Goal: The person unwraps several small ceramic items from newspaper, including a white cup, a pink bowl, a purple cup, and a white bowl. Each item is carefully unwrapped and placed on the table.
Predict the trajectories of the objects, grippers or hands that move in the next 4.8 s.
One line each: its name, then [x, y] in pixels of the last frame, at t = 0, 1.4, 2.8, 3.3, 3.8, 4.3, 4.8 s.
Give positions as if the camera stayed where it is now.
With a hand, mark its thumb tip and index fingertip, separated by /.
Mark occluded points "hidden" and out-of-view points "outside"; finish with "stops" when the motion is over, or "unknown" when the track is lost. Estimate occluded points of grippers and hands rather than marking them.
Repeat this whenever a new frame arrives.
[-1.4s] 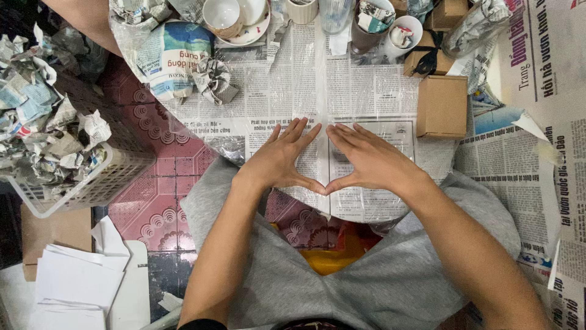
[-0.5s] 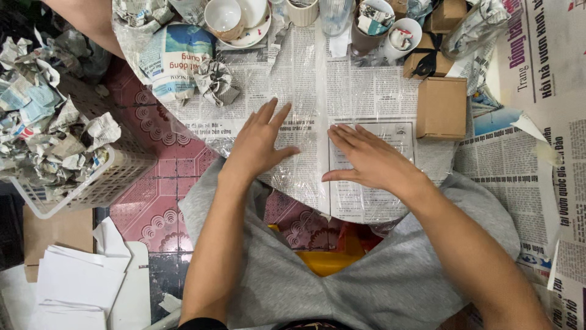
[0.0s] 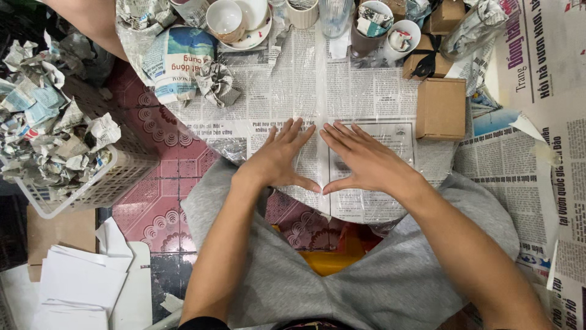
small newspaper sheet: [218, 84] [218, 84] [337, 138] [337, 137] [329, 138] [334, 138] [324, 141]
left hand: [316, 197]/[312, 124] [299, 168]/[295, 163] [343, 166]/[332, 89] [338, 142]/[321, 102] [303, 107]/[303, 132] [315, 101]/[347, 111] [303, 98]/[329, 110]
right hand: [327, 200]/[326, 130] [341, 170]/[346, 166] [340, 170]/[344, 100] [339, 168]/[348, 100] [347, 168]/[341, 106] [326, 167]/[349, 114] [329, 170]/[335, 153]

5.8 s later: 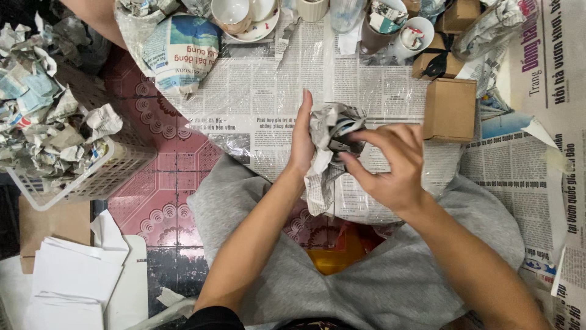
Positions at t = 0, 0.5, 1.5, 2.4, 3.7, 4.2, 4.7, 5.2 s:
white cup with blue rim: [342, 129] [316, 139] [326, 131] [359, 117] hidden hidden hidden [369, 121]
small newspaper sheet: [328, 151] [322, 141] [357, 137] [314, 121] [341, 149] [350, 130] [346, 131] [334, 186]
left hand: [303, 94]/[340, 107] [289, 104]/[326, 108] [287, 107]/[323, 103] [288, 93]/[279, 76] [320, 147]/[319, 118] [297, 128]/[292, 93] [285, 97]/[285, 91] [290, 156]/[285, 151]
right hand: [344, 155]/[356, 139] [384, 139]/[384, 132] [345, 169]/[372, 146] [345, 143]/[368, 95] [366, 139]/[362, 128] [382, 129]/[385, 104] [382, 129]/[385, 100] [362, 191]/[359, 164]

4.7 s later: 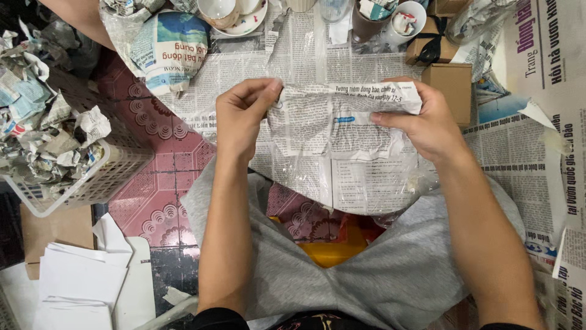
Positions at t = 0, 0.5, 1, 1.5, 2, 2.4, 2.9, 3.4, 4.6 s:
small newspaper sheet: [341, 121] [331, 178] [343, 158] [341, 136] [340, 163] [348, 159] [345, 162] [350, 174] [344, 82]
left hand: [276, 89]/[277, 83] [285, 149]/[280, 144] [282, 135]/[281, 130] [275, 110]/[275, 111] [306, 140]/[306, 132] [329, 150]/[320, 138] [332, 158]/[331, 139] [332, 144]/[341, 118] [309, 113]/[312, 96]
right hand: [378, 118]/[379, 88] [359, 181]/[356, 154] [379, 144]/[382, 142] [386, 133]/[385, 126] [379, 145]/[391, 150] [367, 138]/[366, 123] [381, 114]/[379, 98] [375, 123]/[373, 112] [372, 94]/[402, 71]

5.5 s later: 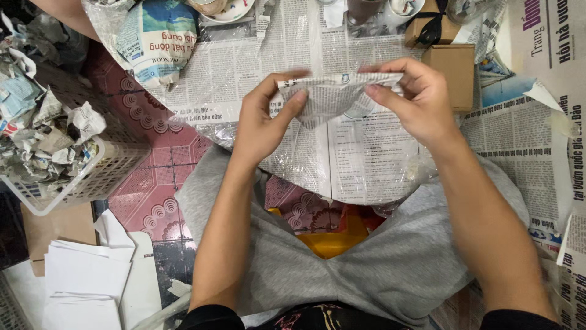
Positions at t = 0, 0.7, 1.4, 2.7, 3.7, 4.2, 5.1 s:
white cup with blue rim: [358, 108] [358, 108] [358, 108] [358, 108] [358, 108] [358, 108] [351, 92]
small newspaper sheet: [337, 94] [352, 100] [324, 127] [330, 112] [390, 60] [362, 99] [355, 91]
left hand: [304, 99]/[305, 78] [329, 142]/[339, 127] [315, 123]/[322, 112] [288, 79]/[321, 119] [323, 91]/[323, 84] [342, 133]/[345, 100] [338, 145]/[344, 94]
right hand: [369, 90]/[370, 74] [360, 115]/[358, 76] [342, 124]/[341, 105] [353, 114]/[342, 107] [399, 61]/[402, 43] [369, 99]/[360, 90] [367, 120]/[362, 101]

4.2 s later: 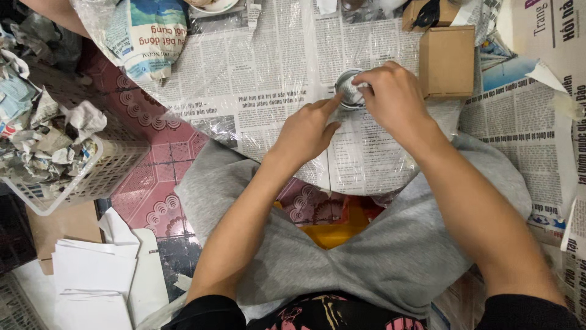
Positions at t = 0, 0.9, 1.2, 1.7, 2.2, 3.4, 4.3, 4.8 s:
white cup with blue rim: [351, 89] [346, 84] [343, 74] [333, 17] [333, 23] stops
small newspaper sheet: [357, 90] [350, 82] [345, 74] [332, 17] [333, 11] stops
newspaper sheet with blue picture: [149, 37] [149, 37] [149, 37] [149, 37] [149, 37] [140, 51] [280, 68] [341, 95]
left hand: [338, 126]/[339, 92] [334, 138]/[338, 86] [329, 137]/[328, 78] [307, 127]/[298, 81] [269, 104]/[242, 65] [140, 41]/[112, 64] [264, 52]/[239, 35] [303, 60]/[316, 54]
right hand: [364, 90]/[355, 81] [363, 112]/[358, 92] [351, 101]/[349, 89] [331, 40]/[332, 33] [264, 66]/[262, 52] [154, 26]/[173, 15] [309, 83]/[309, 67] [359, 124]/[354, 91]

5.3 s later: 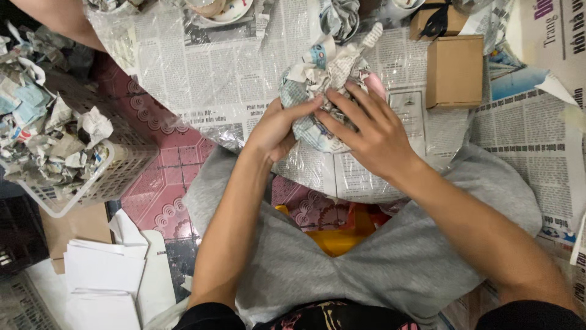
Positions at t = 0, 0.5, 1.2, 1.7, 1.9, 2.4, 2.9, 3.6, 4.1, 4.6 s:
newspaper sheet with blue picture: [328, 96] [332, 120] [336, 123] [342, 123] [342, 125] [362, 121] [356, 132] [361, 150] [367, 143] [371, 153]
pink bowl: [373, 86] [360, 149] [355, 159] [356, 132] [356, 118] stops
left hand: [317, 99]/[325, 90] [324, 124]/[320, 103] [322, 125]/[311, 98] [330, 125]/[301, 87] [335, 116]/[314, 89] [347, 185]/[354, 132] [343, 178]/[340, 165] [334, 164]/[340, 146] [342, 187]/[344, 148] [321, 156]/[319, 131]
right hand: [341, 123]/[318, 111] [347, 129]/[342, 94] [372, 141]/[368, 129] [375, 171]/[368, 158] [384, 176]/[372, 165] [447, 154]/[426, 136] [390, 195]/[357, 123] [386, 147]/[373, 126] [393, 125]/[383, 108] [419, 170]/[393, 140]

